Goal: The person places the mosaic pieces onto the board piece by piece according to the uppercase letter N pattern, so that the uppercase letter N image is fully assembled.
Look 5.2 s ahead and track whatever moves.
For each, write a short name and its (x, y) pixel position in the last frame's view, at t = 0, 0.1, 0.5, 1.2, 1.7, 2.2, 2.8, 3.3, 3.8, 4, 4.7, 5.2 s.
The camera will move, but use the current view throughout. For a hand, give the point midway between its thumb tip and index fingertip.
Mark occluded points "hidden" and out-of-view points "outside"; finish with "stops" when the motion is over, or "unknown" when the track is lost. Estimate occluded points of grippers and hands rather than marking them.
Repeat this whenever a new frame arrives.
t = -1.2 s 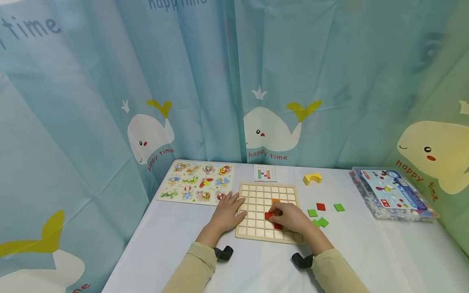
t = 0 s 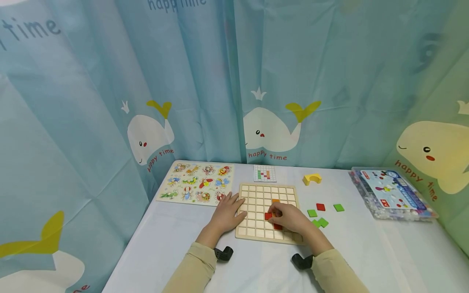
red square mosaic tile: (320, 207) (320, 207) (320, 207) (320, 207) (320, 207) (321, 206) (320, 207) (321, 208) (320, 208) (320, 206) (302, 200) (277, 201)
right hand: (277, 217) (277, 217) (279, 216) (308, 204) (329, 205) (332, 208) (330, 208) (330, 209) (330, 210) (329, 208) (311, 202) (287, 203)

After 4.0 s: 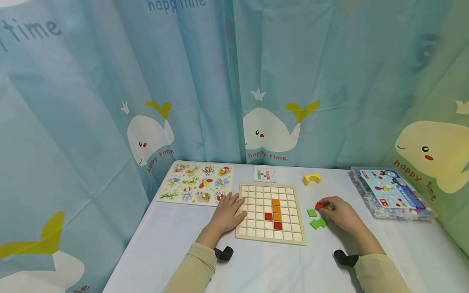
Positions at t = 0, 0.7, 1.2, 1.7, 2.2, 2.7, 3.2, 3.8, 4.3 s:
red square mosaic tile: (320, 206) (302, 200) (277, 201) (265, 205) (261, 208) stops
right hand: (329, 208) (311, 202) (287, 202) (273, 205) (269, 208) (268, 208) (268, 209) (269, 206) (288, 201)

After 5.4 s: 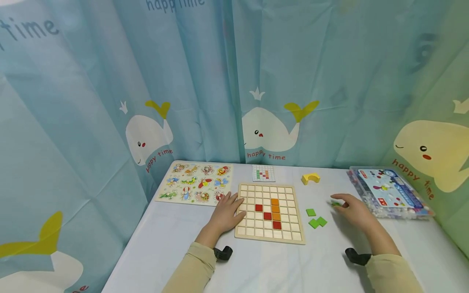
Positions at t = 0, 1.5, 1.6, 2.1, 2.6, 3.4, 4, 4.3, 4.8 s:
green square mosaic tile: (336, 204) (337, 206) (337, 206) (336, 206) (332, 199) (296, 196) (271, 195) (261, 198) (253, 199)
right hand: (342, 202) (345, 207) (344, 207) (344, 206) (338, 200) (304, 195) (278, 196) (269, 197) (260, 199)

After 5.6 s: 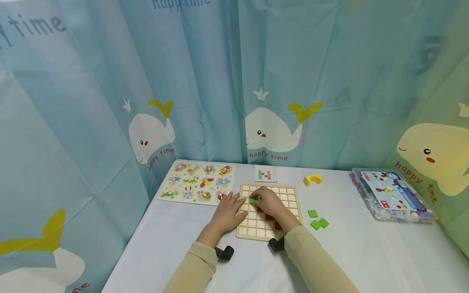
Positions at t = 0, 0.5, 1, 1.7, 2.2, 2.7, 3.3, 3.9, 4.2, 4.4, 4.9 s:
right hand: (259, 201) (259, 200) (266, 193) (297, 195) (317, 201) (331, 210) (334, 216) (331, 221) stops

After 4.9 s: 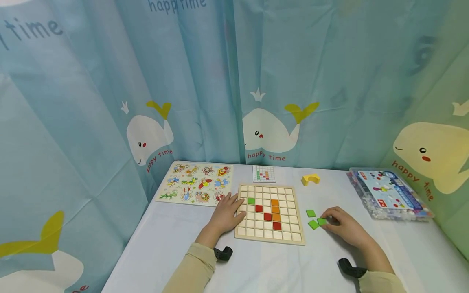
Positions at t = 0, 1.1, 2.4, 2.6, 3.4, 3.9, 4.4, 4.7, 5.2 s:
green square mosaic tile: (322, 221) (316, 211) (271, 202) (267, 202) (252, 204) stops
right hand: (329, 222) (325, 212) (280, 203) (275, 203) (260, 205) stops

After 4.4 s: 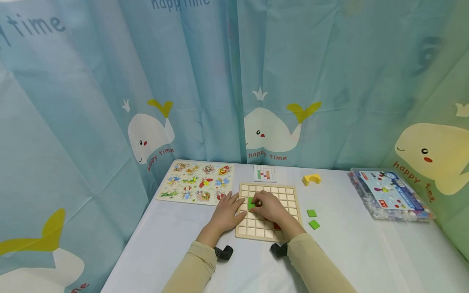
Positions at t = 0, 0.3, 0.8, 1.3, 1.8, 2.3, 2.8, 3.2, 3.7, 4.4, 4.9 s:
right hand: (260, 208) (260, 208) (260, 208) (262, 204) (283, 199) (307, 201) (322, 207) (325, 212) stops

